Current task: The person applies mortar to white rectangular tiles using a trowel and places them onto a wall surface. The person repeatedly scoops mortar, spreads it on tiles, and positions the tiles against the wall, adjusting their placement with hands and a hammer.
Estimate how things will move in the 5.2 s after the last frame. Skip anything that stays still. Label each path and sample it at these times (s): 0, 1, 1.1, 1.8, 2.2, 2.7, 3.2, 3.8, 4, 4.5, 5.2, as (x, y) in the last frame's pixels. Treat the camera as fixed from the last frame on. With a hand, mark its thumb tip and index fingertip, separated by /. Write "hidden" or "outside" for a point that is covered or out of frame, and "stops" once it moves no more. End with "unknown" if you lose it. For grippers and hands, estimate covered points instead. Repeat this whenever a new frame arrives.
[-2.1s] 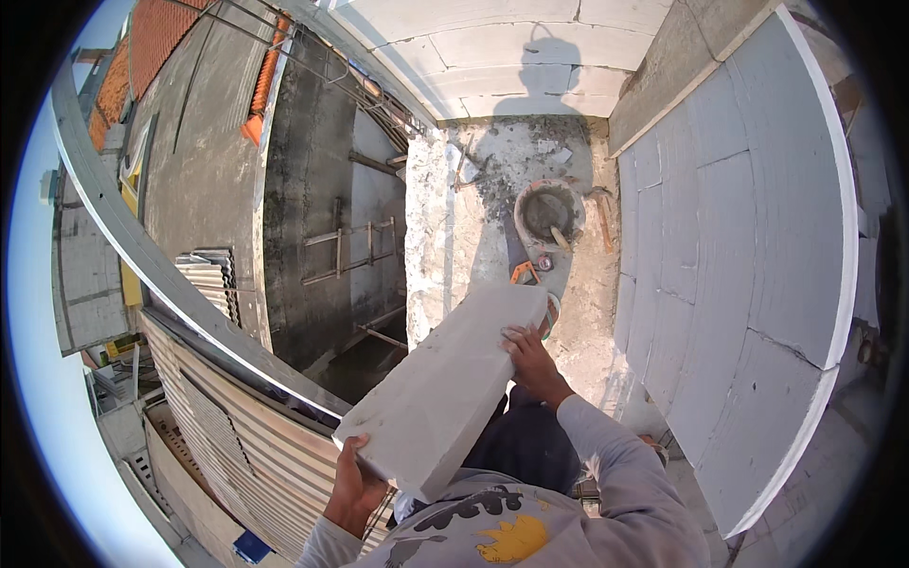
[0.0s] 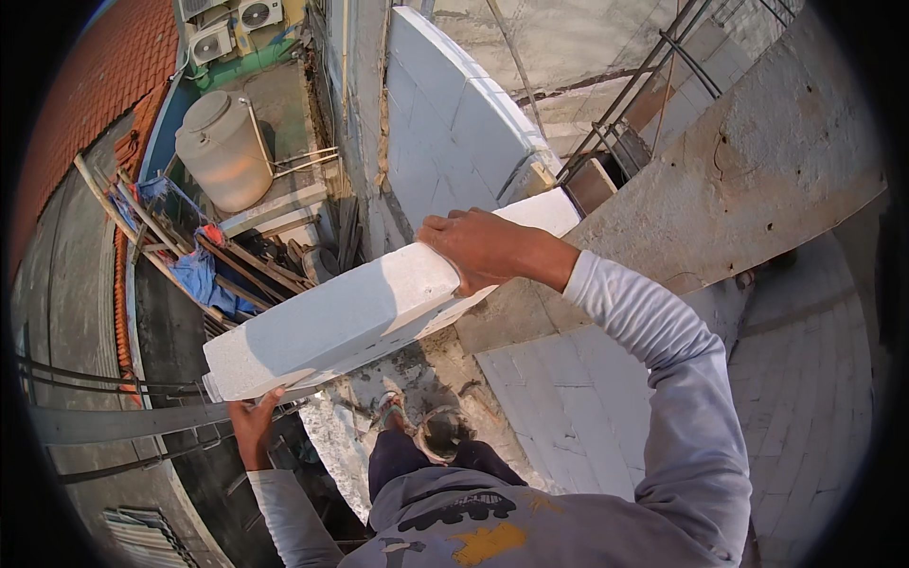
large white rectangular block: (338, 321) (349, 314) (350, 308) (355, 304) (356, 307) (351, 308) (354, 308) (355, 308) (355, 310) (357, 312) (383, 323)
left hand: (280, 390)/(255, 368) (300, 374)/(277, 350) (300, 378)/(276, 351) (308, 368)/(295, 345) (307, 371)/(292, 345) (304, 371)/(288, 344) (305, 370)/(290, 349) (307, 370)/(293, 345) (306, 370)/(293, 344) (306, 377)/(295, 351) (303, 387)/(295, 366)
right hand: (464, 287)/(427, 241) (470, 280)/(437, 238) (469, 280)/(435, 236) (473, 273)/(441, 233) (472, 278)/(440, 233) (463, 279)/(435, 235) (463, 278)/(435, 234) (473, 288)/(436, 236) (474, 287)/(437, 237) (477, 290)/(438, 236) (510, 210)/(509, 180)

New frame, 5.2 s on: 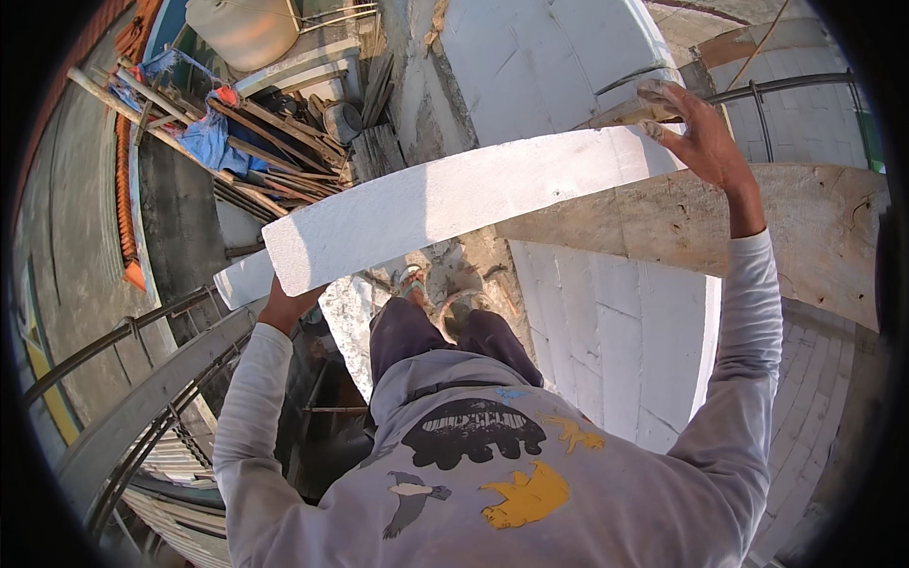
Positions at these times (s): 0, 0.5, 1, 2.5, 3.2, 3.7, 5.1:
large white rectangular block: (438, 203) (429, 219) (457, 270) (437, 219) (423, 198) (432, 192) (445, 235)
small gray stone: (658, 97) (641, 112) (694, 149) (704, 102) (631, 103) (531, 125) (642, 252)
left hand: (335, 274)/(326, 248) (331, 274)/(321, 247) (305, 271)/(319, 250) (338, 275)/(323, 239) (342, 268)/(332, 239) (343, 268)/(335, 235) (340, 264)/(327, 228)
right hand: (647, 130)/(650, 94) (649, 81)/(648, 113) (714, 126)/(704, 157) (719, 79)/(712, 105) (646, 65)/(641, 109) (547, 86)/(554, 131) (647, 252)/(642, 230)

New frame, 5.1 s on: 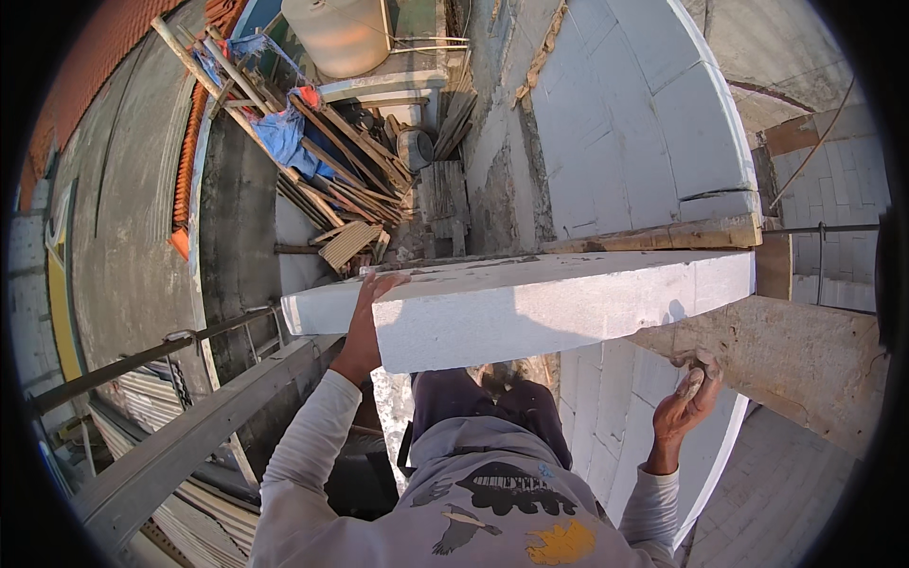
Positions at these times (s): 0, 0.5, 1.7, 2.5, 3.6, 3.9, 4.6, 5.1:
large white rectangular block: (518, 315) (506, 329) (508, 331) (528, 300) (512, 261) (518, 253) (508, 198) (508, 198)
small gray stone: (692, 372) hidden hidden (590, 385) (575, 398) (576, 410) (557, 469) (541, 481)
left hand: (414, 321)/(405, 282) (399, 306)/(407, 291) (389, 305)/(402, 297) (405, 312)/(398, 280) (414, 317)/(402, 285) (414, 319)/(398, 281) (485, 469)/(459, 453) (490, 501)/(475, 490)
right hand: (696, 374)/(696, 351) (606, 396)/(606, 392) (591, 403)/(592, 395) (587, 384)/(587, 382) (570, 401)/(569, 399) (569, 408)/(569, 407) (555, 466)/(552, 464) (539, 478)/(538, 479)

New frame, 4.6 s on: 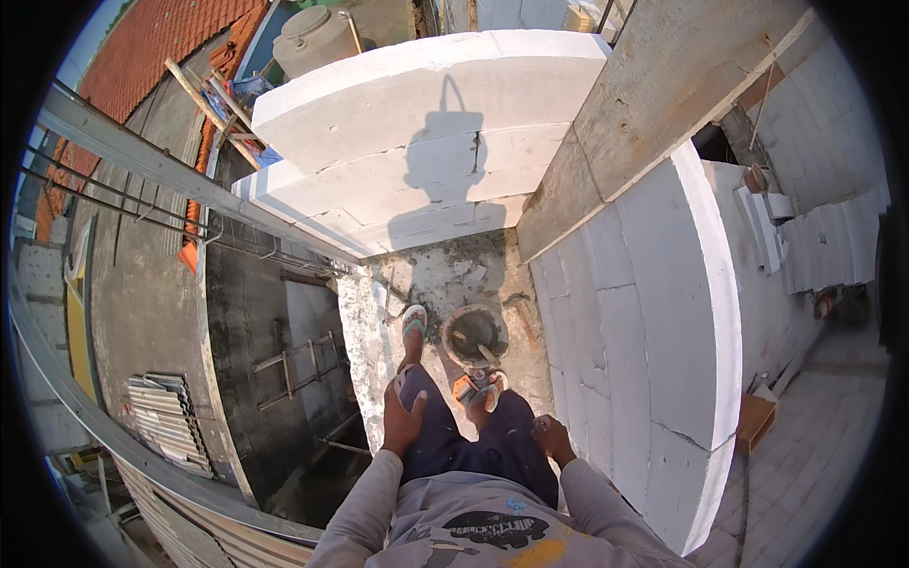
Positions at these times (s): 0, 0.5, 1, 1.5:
small gray stone: (540, 427) (525, 451) (517, 443) (556, 476)
left hand: (423, 395)/(396, 377) (460, 474)/(445, 463) (464, 477)/(452, 462) (472, 472)/(469, 462)
right hand: (535, 422)/(533, 422) (521, 445)/(522, 449) (512, 444)/(510, 445) (549, 470)/(550, 476)

